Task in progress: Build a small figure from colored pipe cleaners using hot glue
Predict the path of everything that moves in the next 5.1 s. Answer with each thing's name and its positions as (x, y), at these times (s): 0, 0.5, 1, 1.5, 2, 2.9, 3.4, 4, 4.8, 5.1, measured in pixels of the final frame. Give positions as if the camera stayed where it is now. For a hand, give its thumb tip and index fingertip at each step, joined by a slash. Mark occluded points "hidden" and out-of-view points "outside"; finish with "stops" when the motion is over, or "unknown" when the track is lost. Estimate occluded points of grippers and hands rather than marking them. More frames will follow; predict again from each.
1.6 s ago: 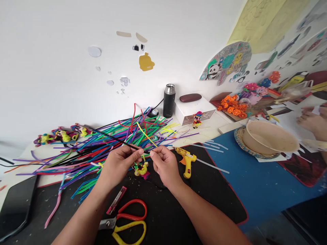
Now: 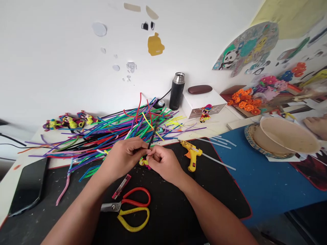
black pipe cleaner: (152, 139) (121, 130) (126, 138) (129, 129) (139, 123) (147, 134) (128, 127) (131, 137) (130, 131) (135, 139)
left hand: (150, 149)/(147, 155) (150, 145)/(147, 145) (154, 144)/(149, 144) (153, 145)/(150, 149) (153, 146)/(146, 151) (153, 148)/(147, 155) (154, 145)/(148, 148) (155, 148)/(152, 150) (154, 145)/(150, 146) (154, 146)/(152, 146)
right hand: (147, 158)/(150, 161) (152, 146)/(154, 149) (155, 145)/(156, 147) (155, 147)/(157, 151) (151, 149)/(152, 152) (151, 154)/(152, 157) (152, 148)/(154, 150) (155, 147)/(156, 150) stops

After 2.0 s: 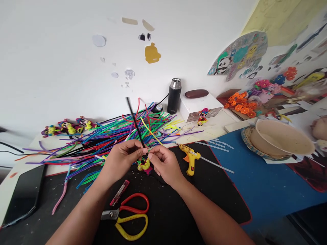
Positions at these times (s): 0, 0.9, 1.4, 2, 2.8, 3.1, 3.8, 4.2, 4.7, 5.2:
black pipe cleaner: (137, 127) (145, 138) (126, 132) (129, 142) (128, 136) (133, 143) (135, 133) (132, 143) (136, 136) (136, 134)
left hand: (151, 151)/(144, 155) (151, 152)/(146, 159) (152, 149)/(146, 152) (153, 152)/(150, 154) (152, 149)/(149, 150) (152, 150)/(151, 150) (150, 149)/(146, 155) (155, 152)/(151, 151) (152, 151)/(148, 157) (151, 151)/(147, 153)
right hand: (149, 154)/(150, 157) (149, 158)/(150, 162) (150, 152)/(153, 154) (153, 151)/(155, 155) (151, 151)/(153, 152) (154, 150)/(155, 152) (149, 154)/(151, 155) (153, 149)/(154, 151) (151, 153)/(153, 157) (150, 152)/(151, 155)

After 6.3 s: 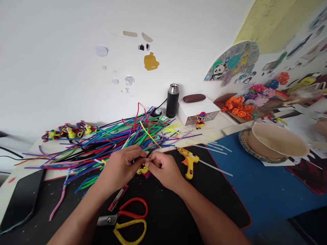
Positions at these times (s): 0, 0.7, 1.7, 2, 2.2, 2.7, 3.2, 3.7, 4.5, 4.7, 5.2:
black pipe cleaner: (145, 157) (133, 148) (138, 138) (135, 151) (140, 142) (140, 139) (137, 141) (136, 150) (142, 143) (144, 143) (136, 148)
left hand: (148, 158)/(146, 163) (152, 155)/(150, 155) (151, 153)/(144, 155) (152, 157)/(148, 154) (149, 154)/(144, 159) (150, 154)/(143, 155) (151, 152)/(146, 155) (152, 154)/(148, 153) (150, 155)/(146, 160) (149, 156)/(145, 161) (152, 155)/(149, 155)
right hand: (147, 164)/(149, 165) (153, 152)/(155, 155) (149, 156)/(151, 158) (153, 152)/(155, 155) (149, 159)/(150, 161) (148, 157)/(150, 159) (150, 155)/(154, 156) (153, 152)/(155, 154) (149, 159)/(152, 162) (148, 161)/(149, 162) (151, 155)/(154, 157)

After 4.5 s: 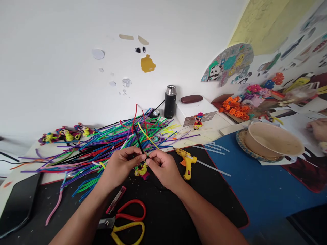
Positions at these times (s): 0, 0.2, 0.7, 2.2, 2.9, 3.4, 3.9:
black pipe cleaner: (139, 144) (142, 145) (134, 150) (134, 154) (143, 163) (136, 149) (140, 156)
left hand: (147, 156)/(143, 161) (146, 157)/(142, 162) (150, 157)/(147, 156) (150, 157)/(145, 157) (143, 163)/(144, 166) (147, 157)/(143, 156) (144, 160)/(143, 164)
right hand: (147, 160)/(150, 163) (146, 163)/(147, 164) (149, 156)/(152, 158) (150, 153)/(153, 156) (142, 168)/(148, 174) (147, 157)/(150, 158) (144, 165)/(147, 169)

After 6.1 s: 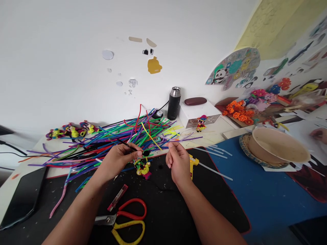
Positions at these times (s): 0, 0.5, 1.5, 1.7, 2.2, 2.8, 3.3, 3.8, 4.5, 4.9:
black pipe cleaner: (137, 151) (123, 145) (93, 169) (93, 167) (87, 154) (87, 155) (92, 160) (109, 173) (114, 184) (115, 188)
scissors with red and yellow handles: (117, 220) (117, 220) (120, 224) (119, 234) (130, 203) (126, 196) (125, 194) (125, 193) (129, 194) (129, 199)
left hand: (146, 154)/(142, 154) (133, 148)/(131, 149) (101, 172)/(103, 170) (101, 170)/(105, 169) (91, 154)/(95, 155) (97, 154)/(101, 153) (99, 157)/(103, 157) (103, 171)/(111, 170) (107, 184)/(116, 180) (112, 188)/(120, 187)
right hand: (170, 142)/(167, 147) (144, 164)/(144, 171) (129, 239)/(126, 225) outside/(123, 228) (127, 223)/(127, 205) (130, 200)/(121, 194) (117, 196)/(119, 194) (112, 197)/(117, 194) (113, 196)/(121, 198) (113, 203)/(123, 207)

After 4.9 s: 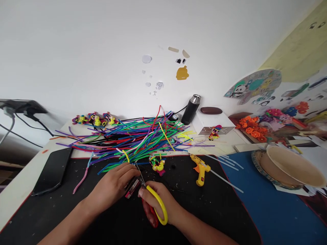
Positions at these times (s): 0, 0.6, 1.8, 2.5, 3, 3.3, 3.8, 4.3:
black pipe cleaner: (138, 177) hidden hidden (163, 155) (166, 154) stops
scissors with red and yellow handles: (148, 189) (139, 206) (135, 214) (138, 214) stops
left hand: (136, 176)/(142, 176) (136, 137)/(139, 137) (137, 172)/(138, 174) (164, 153)/(160, 159) (169, 152)/(162, 160) (169, 153)/(162, 160) (170, 157)/(163, 162) (169, 156)/(162, 163)
right hand: (137, 189)/(140, 196) (125, 223)/(131, 216) (137, 230)/(140, 214) (169, 150)/(166, 152) (166, 158)/(163, 153) (165, 159)/(163, 153) (166, 158)/(162, 156) (167, 158)/(163, 157)

